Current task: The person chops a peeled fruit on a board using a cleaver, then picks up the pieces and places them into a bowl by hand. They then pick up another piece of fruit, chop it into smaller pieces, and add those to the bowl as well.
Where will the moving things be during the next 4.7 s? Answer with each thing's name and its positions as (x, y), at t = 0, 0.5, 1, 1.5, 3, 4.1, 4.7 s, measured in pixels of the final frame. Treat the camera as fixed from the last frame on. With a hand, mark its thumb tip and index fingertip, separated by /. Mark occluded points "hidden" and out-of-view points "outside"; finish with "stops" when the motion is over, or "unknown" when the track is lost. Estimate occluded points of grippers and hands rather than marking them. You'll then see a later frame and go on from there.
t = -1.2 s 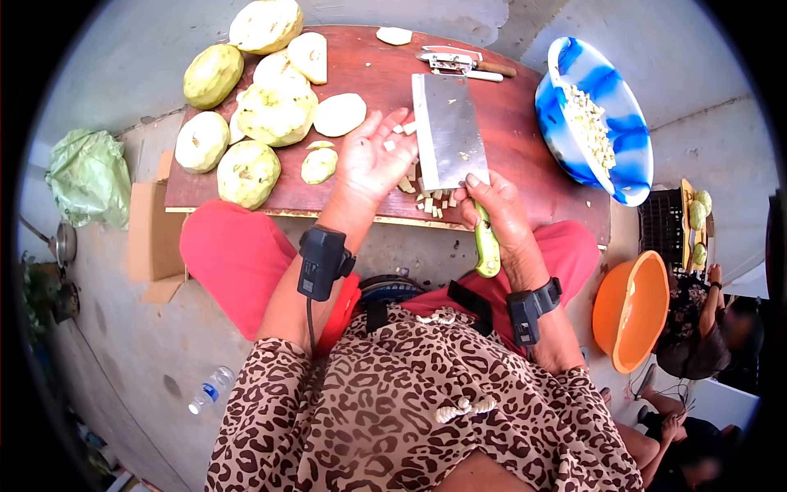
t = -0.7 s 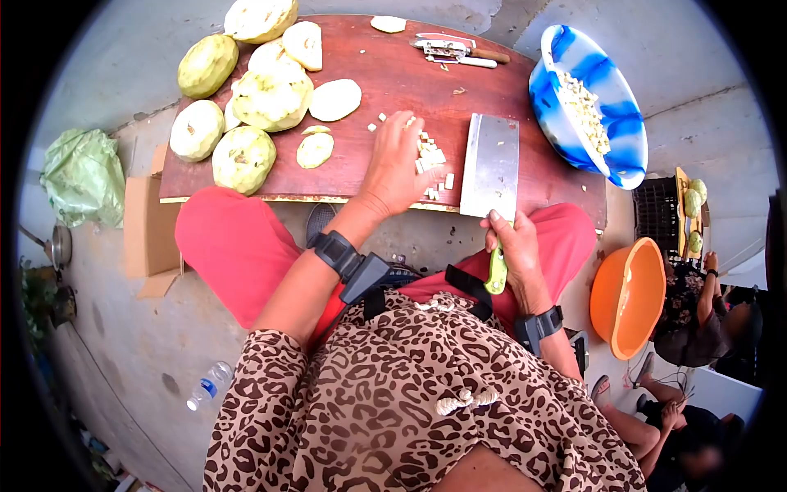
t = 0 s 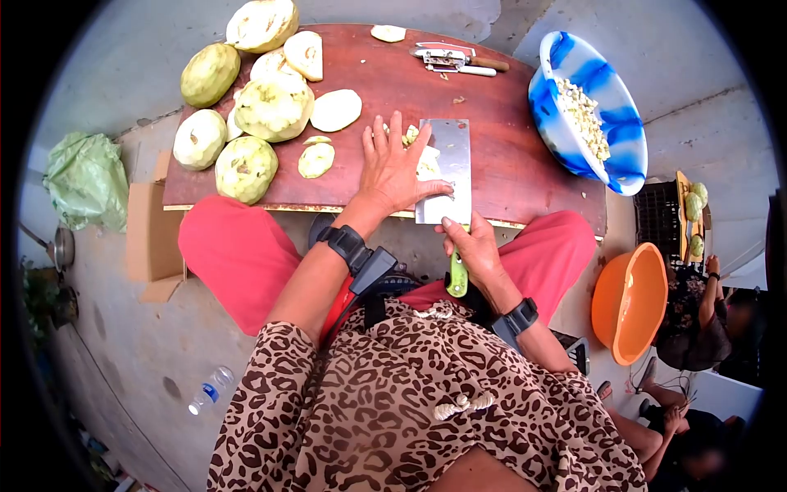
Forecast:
cleaver with green handle: (446, 197) (419, 182) (479, 169) (618, 149) (455, 142) (286, 140) (311, 124)
bunch of diced fruit pieces: (427, 161) (408, 144) (480, 124) (640, 123) hidden hidden hidden
left hand: (446, 189)/(423, 125) (424, 151)/(410, 128) (494, 133)/(473, 102) (631, 131)/(633, 104) (438, 194)/(437, 210) (323, 138)/(307, 121) (336, 144)/(322, 131)
right hand: (444, 219)/(442, 212) (403, 202)/(403, 198) (460, 186)/(458, 182) (601, 151)/(600, 154) (465, 150)/(454, 151) (410, 235)/(413, 234) (411, 249)/(416, 248)

